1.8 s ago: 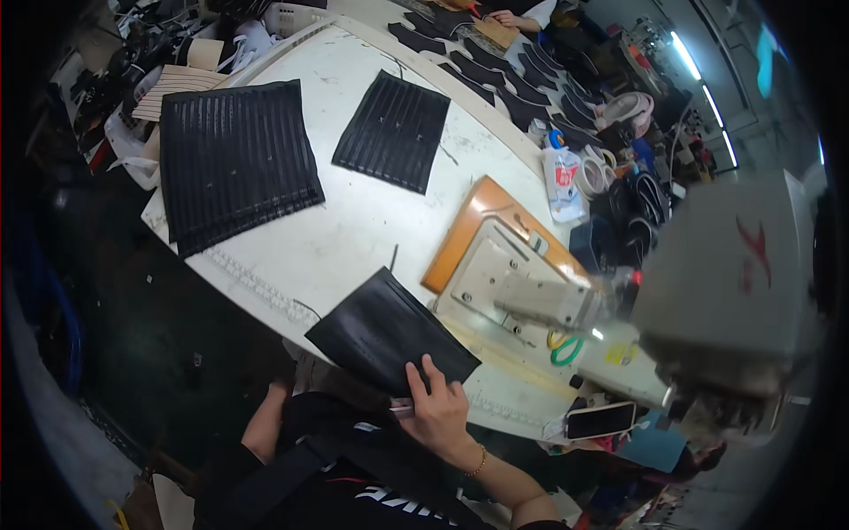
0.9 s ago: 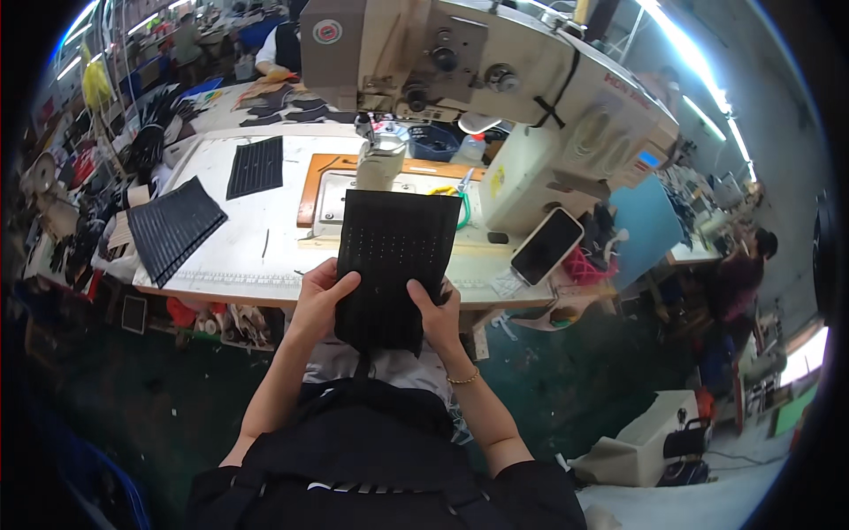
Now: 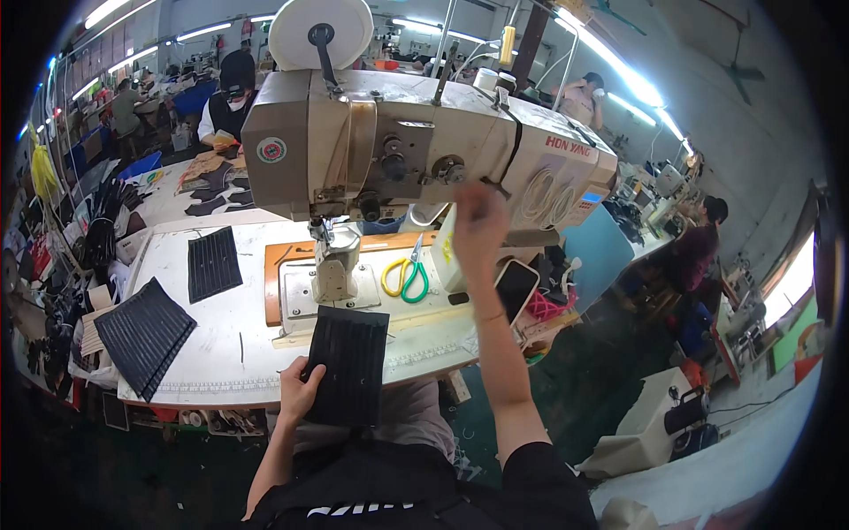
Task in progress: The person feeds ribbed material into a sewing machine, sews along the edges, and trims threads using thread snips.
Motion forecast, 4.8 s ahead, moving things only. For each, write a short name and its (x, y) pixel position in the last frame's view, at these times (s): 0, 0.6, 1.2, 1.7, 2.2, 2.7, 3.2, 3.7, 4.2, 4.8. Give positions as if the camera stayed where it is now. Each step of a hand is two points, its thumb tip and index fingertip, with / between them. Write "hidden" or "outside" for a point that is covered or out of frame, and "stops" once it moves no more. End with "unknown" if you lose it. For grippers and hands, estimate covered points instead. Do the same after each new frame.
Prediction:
black ribbed panel: (346, 366) (354, 373) (355, 374) (355, 371) (373, 348) (361, 304) (355, 291) (334, 292) stops
metal thread snips: (508, 241) (496, 193) (484, 214) (480, 226) (517, 187) (396, 330) (405, 257) (500, 236) (443, 263) (405, 262)
left hand: (321, 369)/(318, 369) (328, 372)/(322, 370) (328, 374)/(321, 373) (328, 373)/(322, 374) (349, 353)/(348, 353) (346, 283)/(351, 288) (314, 241)/(317, 257) (304, 242)/(304, 266) (317, 246)/(319, 251) (322, 244)/(323, 248)
right hand: (466, 191)/(467, 194) (461, 179)/(461, 182) (457, 189)/(459, 187) (466, 202)/(469, 198) (474, 184)/(487, 188) (404, 297)/(391, 306) (382, 265)/(379, 257) (461, 214)/(471, 218) (426, 236)/(433, 244) (385, 243)/(391, 236)

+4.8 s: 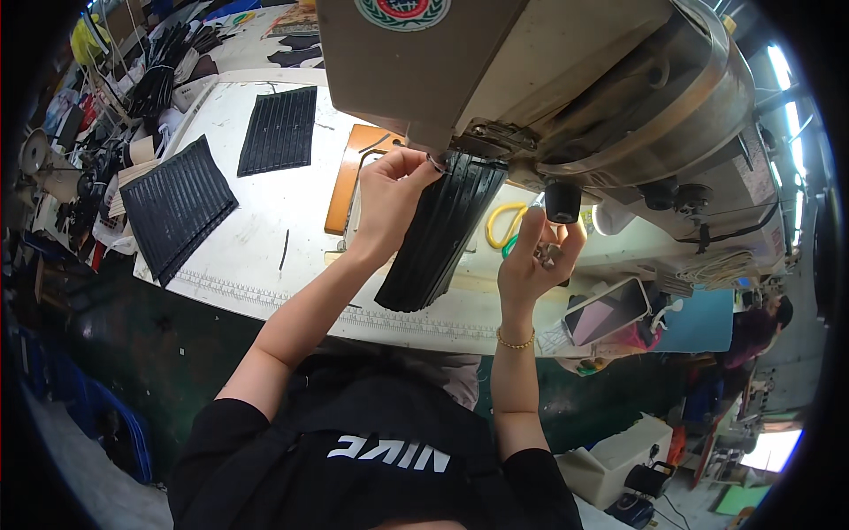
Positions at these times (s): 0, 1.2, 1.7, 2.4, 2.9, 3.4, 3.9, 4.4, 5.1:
black ribbed panel: (438, 232) (467, 247) (472, 242) (455, 226) (456, 226) (441, 223) (468, 226) (483, 218) (470, 168)
metal thread snips: (547, 253) (539, 260) (551, 250) hidden hidden hidden (530, 259) (556, 240) (526, 208)
left hand: (439, 164)/(437, 170) (427, 158)/(433, 163) (423, 142)/(426, 156) (418, 141)/(421, 125) (409, 145)/(426, 124) (355, 168)/(361, 161) (433, 214)/(432, 220) (434, 202)/(431, 206) (438, 109)/(443, 113)
right hand: (533, 211)/(544, 204) (510, 243)/(502, 230) (524, 235)/(523, 224) (553, 201)/(546, 212) (555, 156)/(555, 175) (550, 166)/(546, 179) (513, 254)/(498, 247) (536, 232)/(529, 227) (546, 171)/(546, 174)

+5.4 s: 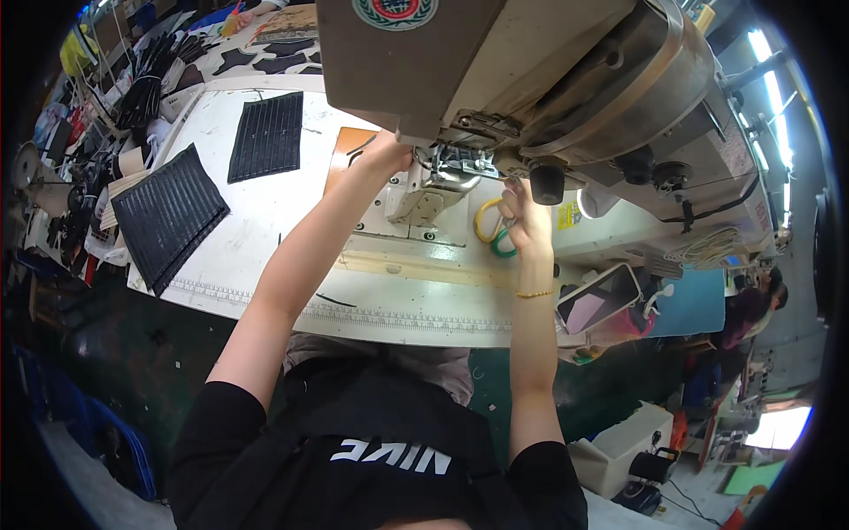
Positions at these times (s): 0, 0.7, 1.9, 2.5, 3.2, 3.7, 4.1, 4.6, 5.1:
black ribbed panel: (458, 164) (333, 220) (374, 253) (345, 237) (373, 278) (380, 269) (385, 266) (392, 255) (387, 249)
metal thread snips: (509, 189) (397, 259) (398, 286) (511, 271) (480, 263) (471, 234) (479, 226) (512, 260) (533, 283)
left hand: (419, 94)/(422, 103) (289, 257)/(299, 247) (326, 308)/(297, 329) (366, 323)/(388, 309) (371, 395)/(390, 334) (310, 296)/(343, 273) (359, 270)/(369, 256) (379, 270)/(389, 252) (382, 302)/(377, 273)
right hand: (522, 175)/(516, 180) (401, 264)/(406, 242) (395, 290)/(405, 277) (492, 263)/(487, 259) (445, 241)/(450, 276) (444, 220)/(447, 245) (446, 211)/(450, 242) (501, 247)/(508, 240) (462, 283)/(446, 277)

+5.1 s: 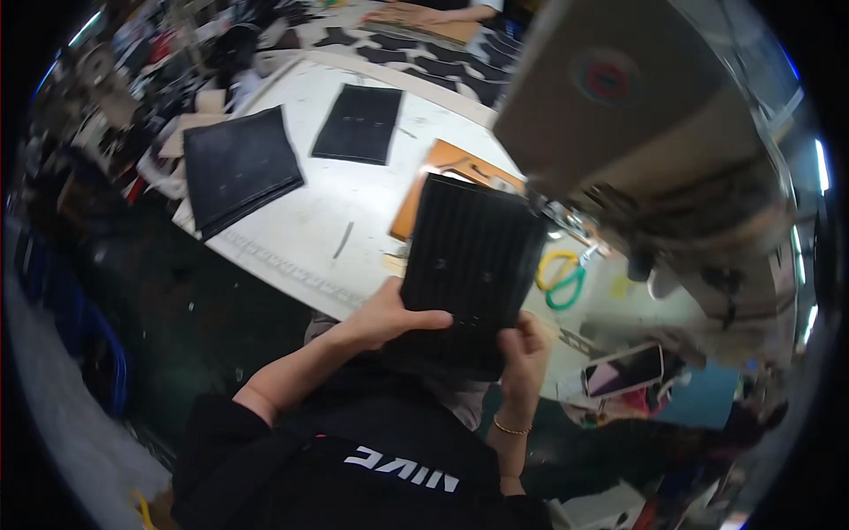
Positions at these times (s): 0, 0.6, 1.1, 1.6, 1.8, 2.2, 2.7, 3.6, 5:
black ribbed panel: (467, 272) (477, 254) (490, 224) (493, 200) (490, 193) (481, 188) (466, 196) (529, 294) (552, 231)
left hand: (452, 321)/(451, 292) (458, 280)/(458, 254) (478, 219)/(477, 202) (494, 169)/(494, 161) (495, 160)/(495, 157) (488, 165)/(484, 163) (475, 205)/(470, 185) (499, 289)/(493, 286) (522, 191)/(516, 195)
right hand: (526, 326)/(511, 315) (489, 332)/(484, 345) (515, 280)/(505, 292) (534, 240)/(521, 258) (535, 259)/(521, 268) (549, 277)/(535, 286) (543, 281)/(529, 290) (550, 336)/(543, 325) (597, 229)/(603, 219)

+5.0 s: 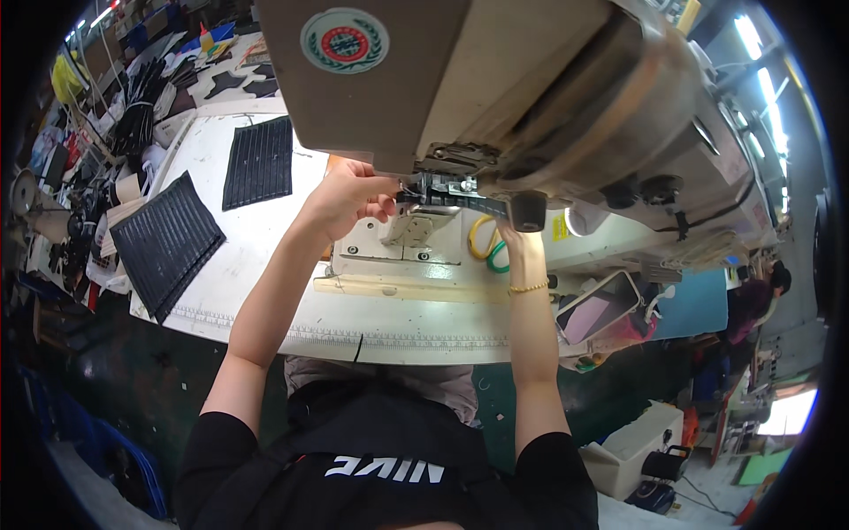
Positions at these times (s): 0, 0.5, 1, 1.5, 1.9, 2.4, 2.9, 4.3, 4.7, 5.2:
black ribbed panel: (454, 200) (312, 201) (376, 293) (387, 272) (387, 240) (390, 208) (385, 193) (414, 277) (435, 268) (439, 237)
left hand: (401, 175)/(398, 181) (328, 200)/(339, 195) (313, 324)/(345, 303) (356, 317)/(366, 302) (358, 257)/(367, 249) (363, 192)/(370, 191) (368, 162)/(371, 163) (367, 276)/(385, 258) (403, 273)/(400, 276) (400, 241)/(374, 263)
right hand: (506, 178)/(508, 166) (465, 209)/(435, 233) (427, 232)/(417, 228) (430, 235)/(422, 236) (423, 287)/(419, 280) (425, 237)/(426, 246) (452, 223)/(442, 247) (453, 269)/(440, 254) (485, 286)/(479, 279) (499, 228)/(487, 232)

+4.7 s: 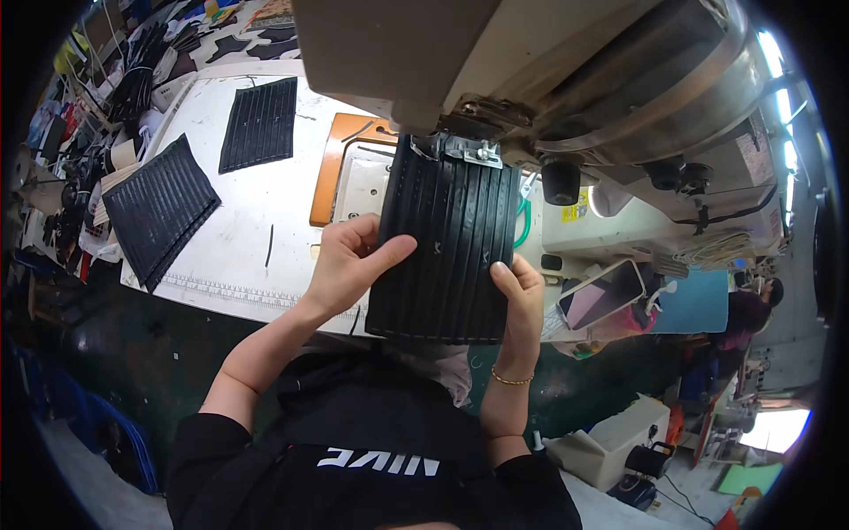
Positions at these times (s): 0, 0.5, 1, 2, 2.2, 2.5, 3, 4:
black ribbed panel: (444, 241) (451, 208) (456, 181) (401, 267) (400, 268) (403, 263) (408, 222) (400, 158)
left hand: (411, 244)/(407, 247) (410, 209)/(380, 231) (413, 149)/(413, 164) (348, 275)/(372, 263) (361, 293)/(380, 281) (374, 295)/(389, 283) (382, 237)/(393, 229) (398, 107)/(402, 101)
right hand: (495, 264)/(489, 256) (514, 204)/(501, 207) (522, 164)/(524, 155) (463, 203)/(449, 205) (461, 203)/(447, 205) (464, 199)/(451, 198) (457, 256)/(453, 253) (465, 170)/(475, 195)

